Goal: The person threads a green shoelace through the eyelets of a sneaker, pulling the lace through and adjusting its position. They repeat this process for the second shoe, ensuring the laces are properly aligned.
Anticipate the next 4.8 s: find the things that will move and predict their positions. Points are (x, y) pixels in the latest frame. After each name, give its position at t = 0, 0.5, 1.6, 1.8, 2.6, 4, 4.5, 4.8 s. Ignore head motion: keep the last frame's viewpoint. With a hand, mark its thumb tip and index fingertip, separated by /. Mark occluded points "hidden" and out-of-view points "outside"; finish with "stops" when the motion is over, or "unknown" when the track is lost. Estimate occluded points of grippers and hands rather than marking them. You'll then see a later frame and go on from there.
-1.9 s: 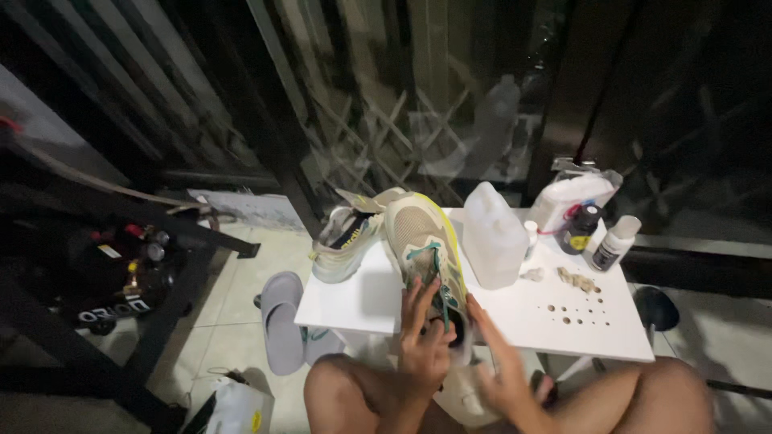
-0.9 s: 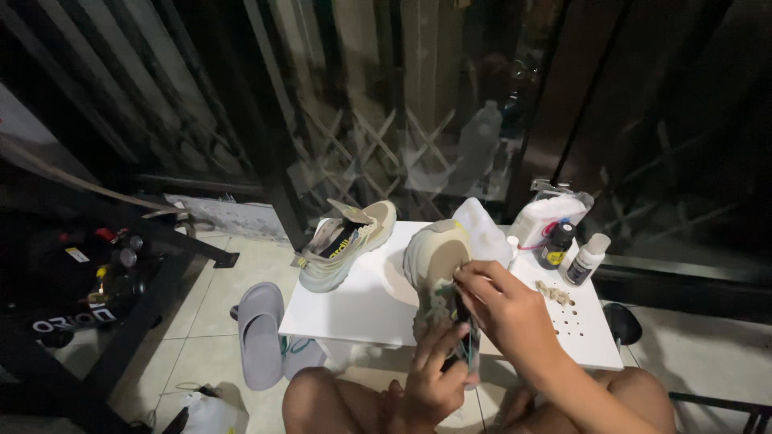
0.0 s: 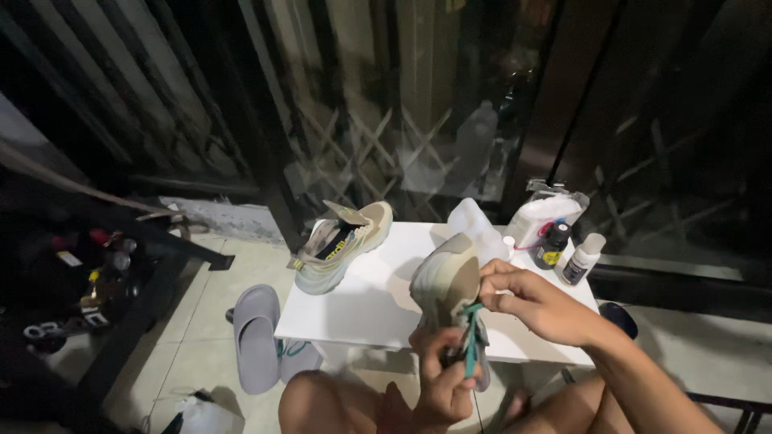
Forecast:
beige and yellow sneaker: (450, 307) (463, 293) (474, 290) (463, 299) (422, 310) stops
green shoelace: (470, 323) (475, 304) (478, 303) (466, 304) (380, 313) (389, 247) (403, 230) (418, 220)
translucent plastic jug: (478, 231) (478, 231) (478, 231) (478, 231) (473, 231) (457, 198) stops
left hand: (467, 380)/(478, 385) (451, 347)/(480, 337) (462, 363)/(466, 375) (451, 365)/(454, 381) (364, 250)/(377, 270) (419, 183)/(404, 219) (369, 189)/(348, 185) (422, 208)/(419, 207)
right hand: (485, 305)/(496, 323) (492, 269)/(495, 253) (485, 217)/(482, 226) (456, 221)/(455, 230) (453, 266)/(465, 217) (412, 260)/(412, 239) (419, 193)/(415, 215) (424, 157)/(418, 173)

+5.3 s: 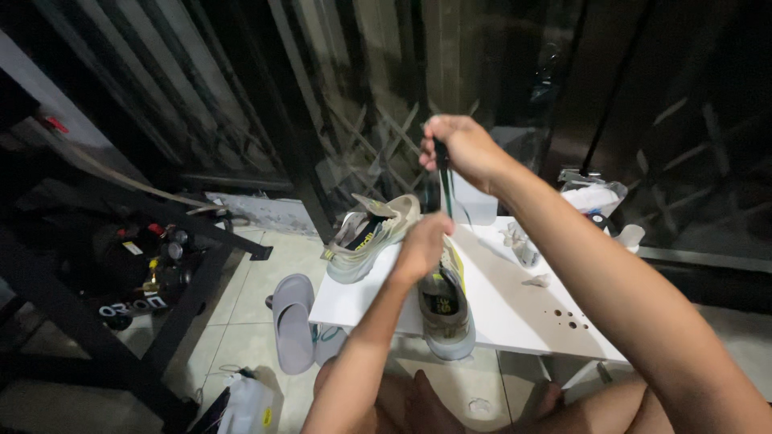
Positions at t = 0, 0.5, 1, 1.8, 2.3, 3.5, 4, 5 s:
green shoelace: (446, 193) (450, 235) (451, 260) (426, 238) (420, 236) (451, 269) (453, 271) (453, 276)
left hand: (447, 230)/(456, 234) (402, 178)/(426, 179) (436, 226)/(436, 255) (420, 205)/(436, 218) (411, 194)/(427, 213) (441, 210)/(458, 233) stops
right hand: (430, 131)/(424, 144) (417, 170)/(416, 190) (442, 207)/(437, 230) (430, 262)/(433, 280) (427, 263)/(430, 279) (456, 213)/(440, 199) (468, 210)/(447, 193) (449, 234)/(443, 257)

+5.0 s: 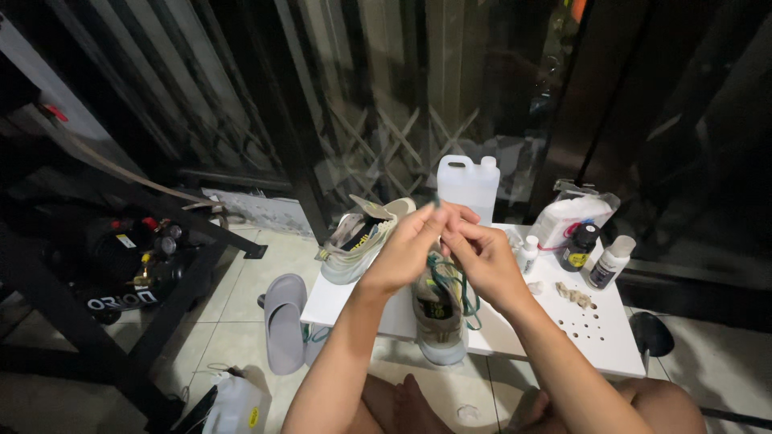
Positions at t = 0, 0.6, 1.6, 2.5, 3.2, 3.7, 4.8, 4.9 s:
green shoelace: (450, 277) (425, 210) (412, 227) (448, 284) (550, 145) (457, 211) (477, 254) (481, 256)
left hand: (445, 214)/(461, 237) (382, 140)/(401, 153) (356, 179)/(351, 132) (451, 204)/(427, 143) (412, 226)/(423, 228) (413, 222)/(430, 231) (428, 226)/(438, 232) (431, 233)/(440, 239)
right hand: (446, 236)/(440, 259) (441, 222)/(432, 235) (438, 243)/(434, 256) (450, 206)/(447, 211) (767, 35)/(756, 31) (660, 24)/(654, 33) (436, 211)/(435, 222) (438, 209)/(438, 220)

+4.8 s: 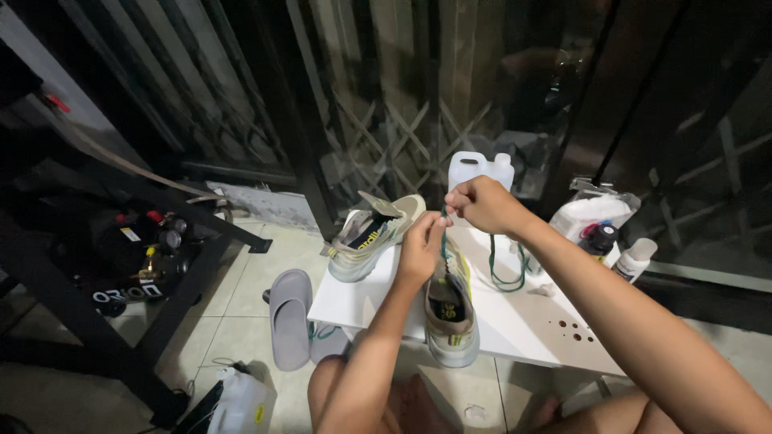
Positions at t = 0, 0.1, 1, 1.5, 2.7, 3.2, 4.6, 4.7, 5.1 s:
green shoelace: (492, 253) (495, 255) (467, 282) (465, 284) (452, 276) (464, 255) (470, 267) (467, 254) (475, 204)
left hand: (442, 223)/(452, 229) (445, 230)/(454, 236) (431, 246)/(444, 252) (430, 247)/(441, 256) (440, 256)/(452, 272) (454, 220)/(464, 233) (475, 198)/(484, 197) (460, 204)/(470, 203) (412, 244)/(417, 242)
right hand: (450, 207)/(448, 219) (452, 205)/(451, 217) (453, 264)/(451, 262) (456, 263)/(448, 255) (468, 276)/(464, 268) (481, 268)/(468, 256) (475, 200)/(478, 197) (477, 210)/(474, 223) (528, 199)/(521, 213)

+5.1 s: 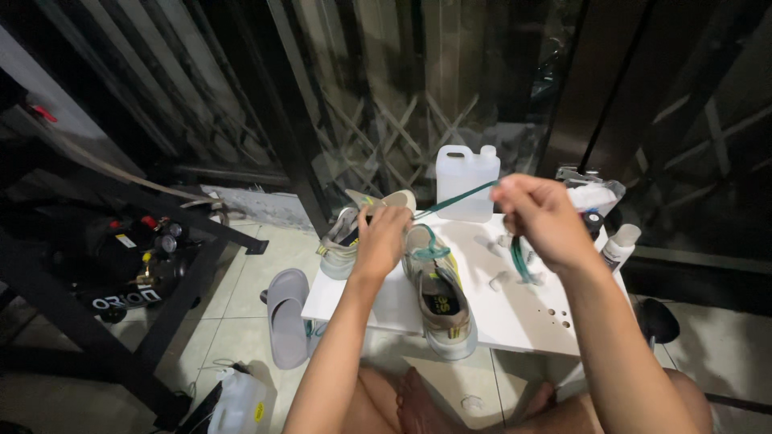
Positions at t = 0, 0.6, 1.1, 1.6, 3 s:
green shoelace: (458, 198) (447, 220) (459, 240) (443, 232) (475, 283)
left hand: (401, 240)/(405, 237) (432, 233)/(432, 245) (448, 261)/(445, 271) (444, 241)/(460, 247) (436, 262)/(437, 249)
right hand: (507, 190)/(500, 205) (466, 220)/(472, 245) (496, 199)/(484, 209) (462, 240)/(468, 229) (602, 233)/(657, 184)

